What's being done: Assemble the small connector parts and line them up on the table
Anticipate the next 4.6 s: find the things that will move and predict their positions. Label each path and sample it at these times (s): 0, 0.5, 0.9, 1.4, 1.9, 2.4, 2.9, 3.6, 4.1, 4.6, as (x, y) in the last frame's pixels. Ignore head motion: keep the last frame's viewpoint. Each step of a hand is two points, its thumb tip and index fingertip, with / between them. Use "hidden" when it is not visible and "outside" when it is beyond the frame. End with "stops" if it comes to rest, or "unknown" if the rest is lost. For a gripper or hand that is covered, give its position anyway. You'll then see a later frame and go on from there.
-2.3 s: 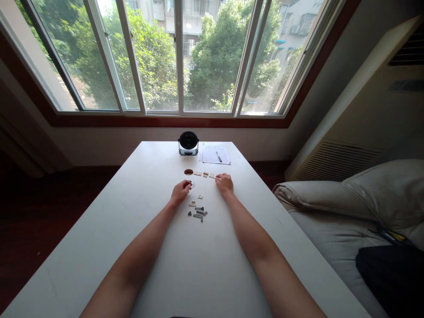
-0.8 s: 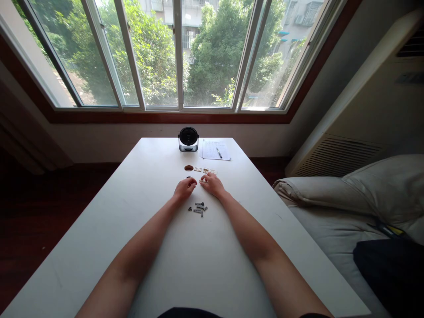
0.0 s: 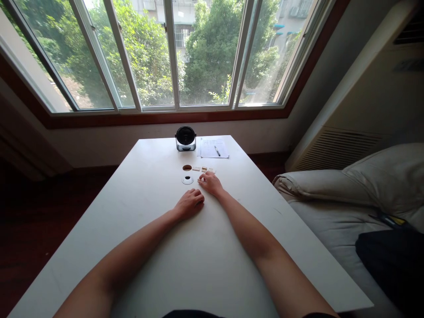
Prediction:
left hand: (203, 204)/(203, 204) (196, 182)/(196, 184) (192, 178)/(193, 179) (192, 183)/(194, 182) (191, 183)/(192, 182) (191, 181)/(192, 180) stops

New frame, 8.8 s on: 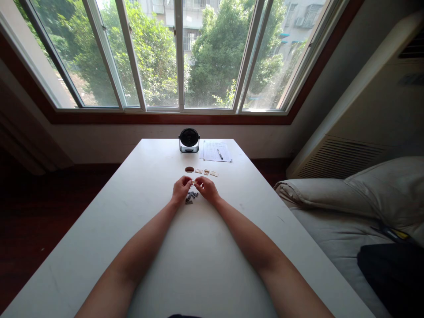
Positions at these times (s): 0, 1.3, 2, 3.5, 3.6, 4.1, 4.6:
small cream connector block: (193, 182) (193, 182) (193, 182) (194, 182) (193, 182) (194, 181) (214, 172)
right hand: (195, 184)/(195, 182) (196, 184)/(196, 185) (195, 184)/(195, 182) (196, 183)/(197, 182) (196, 184)/(196, 182) (196, 184)/(196, 182) (217, 173)/(219, 173)

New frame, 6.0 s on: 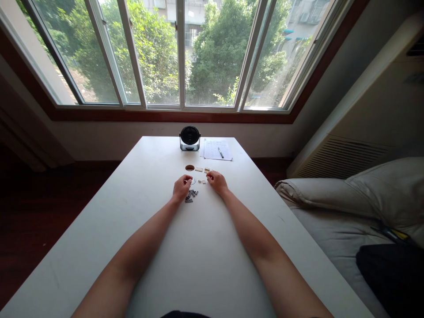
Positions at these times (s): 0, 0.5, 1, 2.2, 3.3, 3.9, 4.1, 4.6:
small white connector block: (203, 182) (204, 181) (201, 179) (192, 178) stops
right hand: (210, 177)/(207, 178) (205, 182)/(204, 180) (202, 180)/(201, 179) (196, 182)/(193, 179) (195, 184)/(195, 182) (196, 181)/(197, 182) (195, 183)/(194, 178) (198, 181)/(195, 182)

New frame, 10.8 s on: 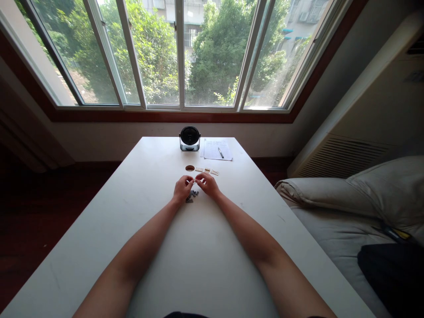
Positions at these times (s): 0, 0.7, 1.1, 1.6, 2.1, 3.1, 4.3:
small white connector block: (195, 180) (195, 180) (195, 181) (195, 180) (195, 180) (195, 180) (213, 173)
right hand: (197, 180)/(196, 180) (196, 181)/(196, 180) (196, 181)/(197, 182) (197, 179)/(197, 179) (197, 180)/(196, 180) (196, 181)/(196, 181) (216, 173)/(215, 174)

